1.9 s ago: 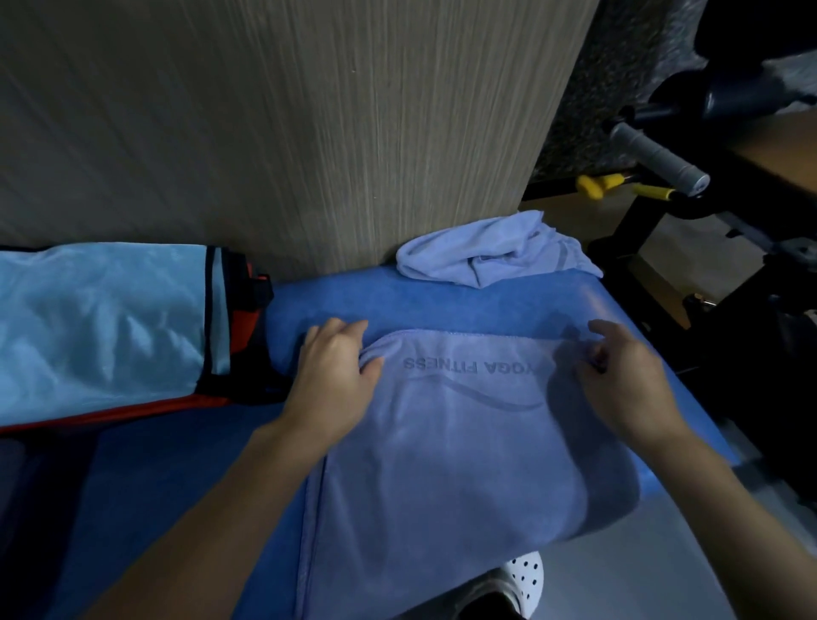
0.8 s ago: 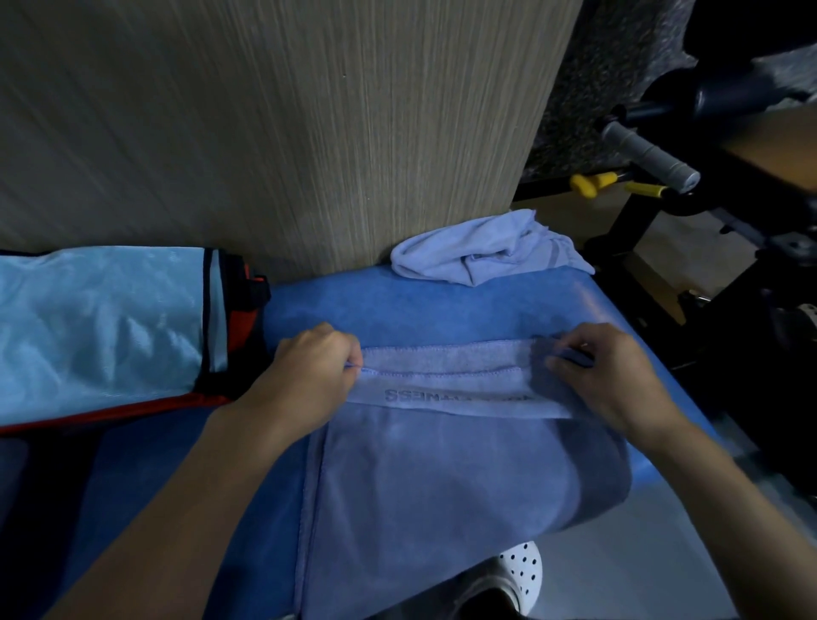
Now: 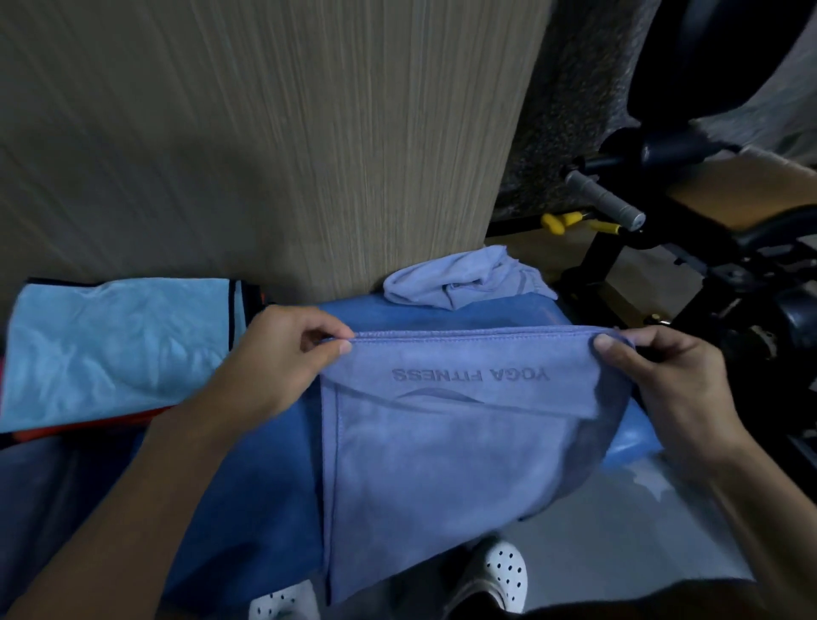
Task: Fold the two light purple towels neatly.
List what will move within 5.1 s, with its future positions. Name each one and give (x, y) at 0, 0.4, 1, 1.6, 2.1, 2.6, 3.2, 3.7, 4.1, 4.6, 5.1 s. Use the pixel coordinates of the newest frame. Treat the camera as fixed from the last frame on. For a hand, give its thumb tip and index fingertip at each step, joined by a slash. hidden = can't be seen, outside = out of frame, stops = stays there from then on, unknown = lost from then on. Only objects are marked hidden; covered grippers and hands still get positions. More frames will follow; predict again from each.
light purple Yoga Fitness towel: (466, 441) (584, 395) hidden (780, 470) (765, 478) (625, 449) (535, 290) (489, 473) (471, 435) (468, 436) (464, 439)
left hand: (343, 346)/(355, 342) (301, 254)/(310, 242) (176, 104)/(188, 22) (214, 47)/(253, 64) (191, 25)/(216, 71) (277, 157)/(295, 169) (319, 260)/(326, 254) (327, 443)/(333, 448) (357, 376)/(353, 391) (364, 372)/(359, 376) (436, 440)/(440, 396)
right hand: (592, 336)/(603, 348) outside unknown

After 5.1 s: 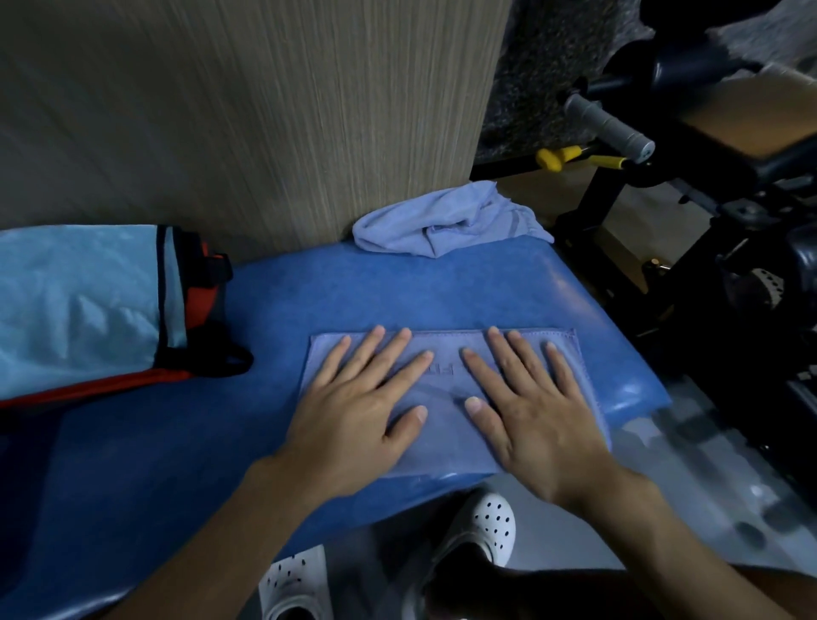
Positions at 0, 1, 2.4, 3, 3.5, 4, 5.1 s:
light purple Yoga Fitness towel: (447, 403) (420, 419) (416, 419) (421, 426) (422, 428) (422, 428) (419, 405)
left hand: (415, 406)/(420, 355) (399, 397)/(383, 371) (367, 301)/(351, 278) (353, 331)/(357, 322) (355, 358)/(362, 355) (379, 352)/(368, 313) (386, 378)/(383, 335)
right hand: (473, 391)/(477, 355) (446, 359)/(462, 346) (458, 311)/(465, 308) (464, 334)/(468, 325) (476, 350)/(465, 348) (459, 354)/(463, 296) (452, 377)/(448, 323)

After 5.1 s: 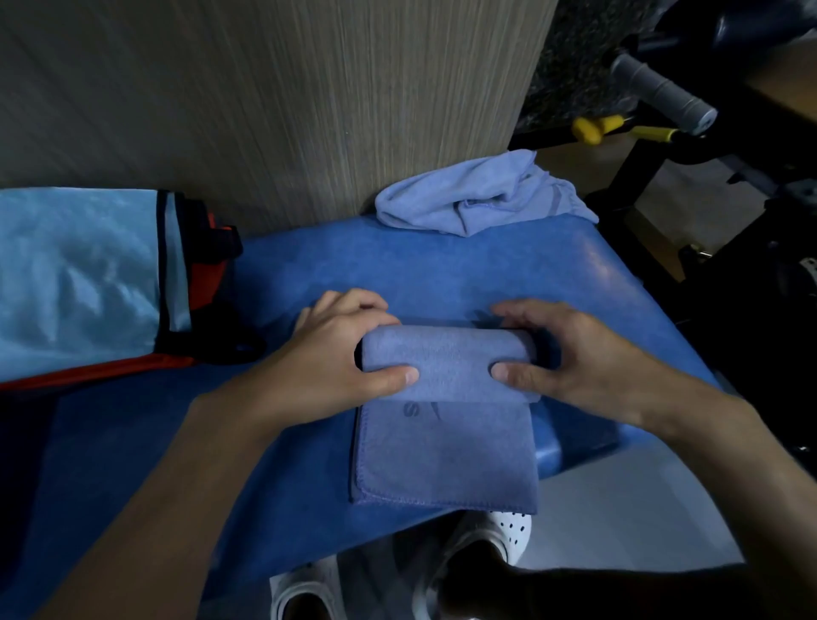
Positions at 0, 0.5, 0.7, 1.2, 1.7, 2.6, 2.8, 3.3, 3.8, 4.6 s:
light purple Yoga Fitness towel: (448, 403) (450, 362) (449, 375) (454, 387) (173, 441) outside outside outside stops
light purple Yoga Fitness towel: (481, 196) (481, 196) (481, 196) (481, 196) (481, 196) (481, 196) (481, 196) (481, 196) (482, 196) (441, 239)
left hand: (415, 375)/(409, 323) (401, 376)/(402, 333) (426, 386)/(393, 358) (441, 429)/(450, 346) (165, 505)/(156, 399) outside outside (74, 393)/(108, 333) (387, 225)/(374, 206) (338, 45)/(375, 49)
right hand: (488, 374)/(483, 312) (474, 385)/(502, 341) (479, 368)/(512, 361) (470, 417)/(475, 351) (154, 452)/(266, 335) outside/(4, 449) outside/(55, 397) (243, 365)/(244, 348) (488, 203)/(515, 167) (628, 110)/(612, 103)

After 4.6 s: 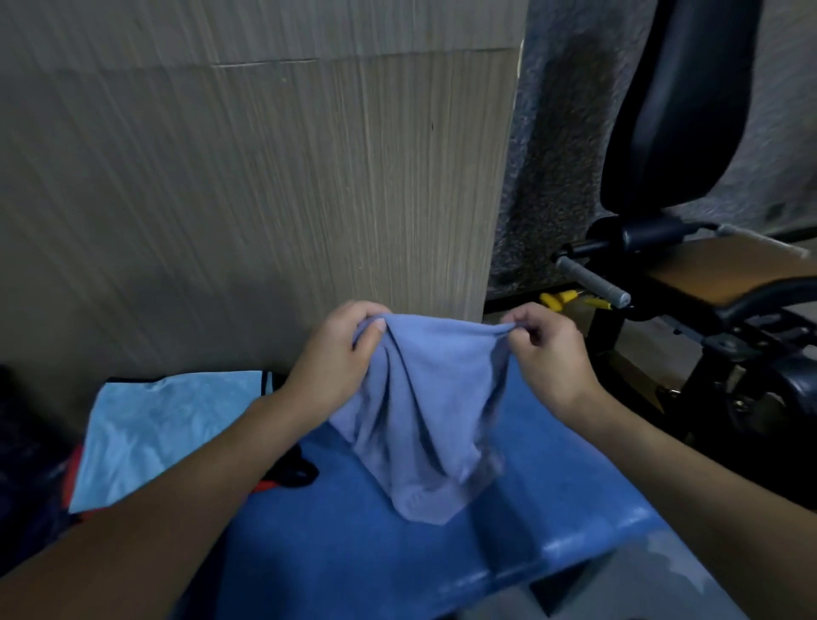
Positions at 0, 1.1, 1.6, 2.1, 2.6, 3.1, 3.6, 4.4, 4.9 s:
light purple Yoga Fitness towel: (428, 403) (443, 465) (483, 498) (490, 444) (511, 428) (515, 433) (499, 512) (465, 475) (460, 500)
left hand: (377, 322)/(392, 323) (352, 429)/(370, 420) (387, 496)/(371, 511) (349, 362)/(356, 376) (302, 237)/(288, 259) (278, 295)/(286, 278) (300, 328)/(307, 337) (356, 481)/(359, 507) (401, 461)/(407, 444)
right hand: (516, 335)/(503, 337) (568, 417)/(569, 421) (613, 476)/(609, 485) (646, 396)/(652, 399) (769, 264)/(745, 288) (809, 298)/(803, 310) (724, 335)/(727, 351) (609, 516)/(606, 522) (521, 471)/(514, 464)

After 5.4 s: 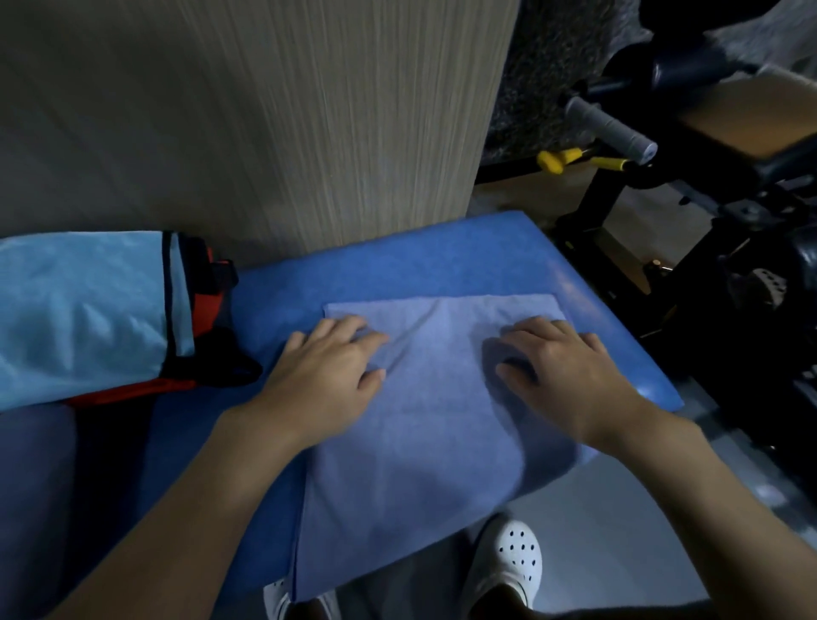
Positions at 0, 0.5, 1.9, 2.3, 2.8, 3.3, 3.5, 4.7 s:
light purple Yoga Fitness towel: (431, 428) (438, 431) (442, 427) (450, 431) hidden hidden hidden (598, 341)
left hand: (387, 362)/(389, 327) (348, 330)/(334, 297) (353, 344)/(352, 346) (331, 330)/(331, 336) (141, 109)/(110, 89) unknown
right hand: (498, 363)/(493, 341) (546, 318)/(555, 290) (548, 327)/(557, 325) (612, 303)/(610, 315) unknown

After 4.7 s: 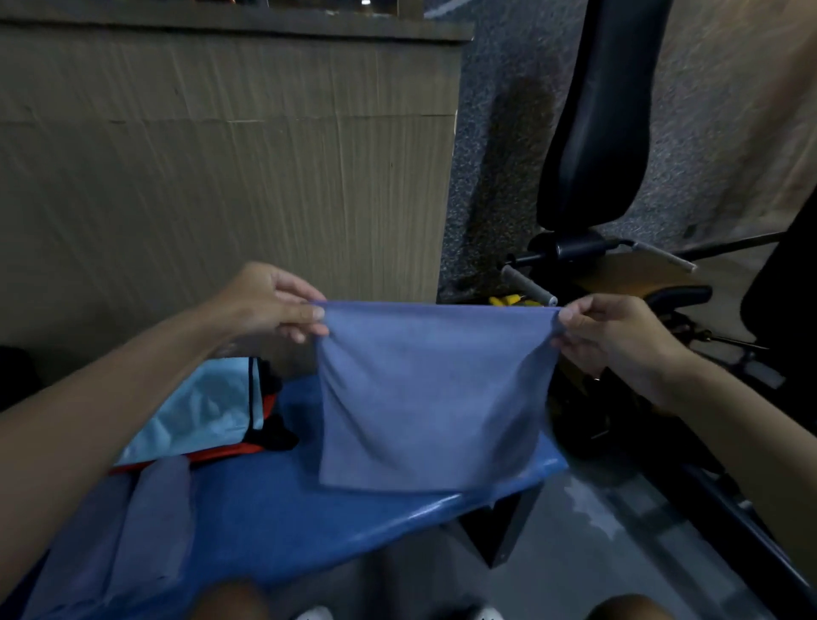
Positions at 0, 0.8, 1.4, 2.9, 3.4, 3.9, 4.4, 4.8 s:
light purple Yoga Fitness towel: (434, 394) (413, 470) (414, 449) (413, 439) (413, 438) (414, 445) (414, 444) (399, 452)
left hand: (320, 318)/(320, 310) (301, 533)/(304, 525) (325, 420)/(331, 417) (379, 420)/(378, 405) (402, 437)/(399, 407) (379, 443)/(380, 413) (390, 435)/(391, 408) (379, 431)/(379, 426)
right hand: (559, 314)/(567, 319) (532, 524)/(534, 529) (503, 413)/(499, 421) (479, 421)/(491, 404) (469, 410)/(478, 396) (452, 429)/(463, 418) (448, 432)/(458, 418) (439, 430)/(453, 430)

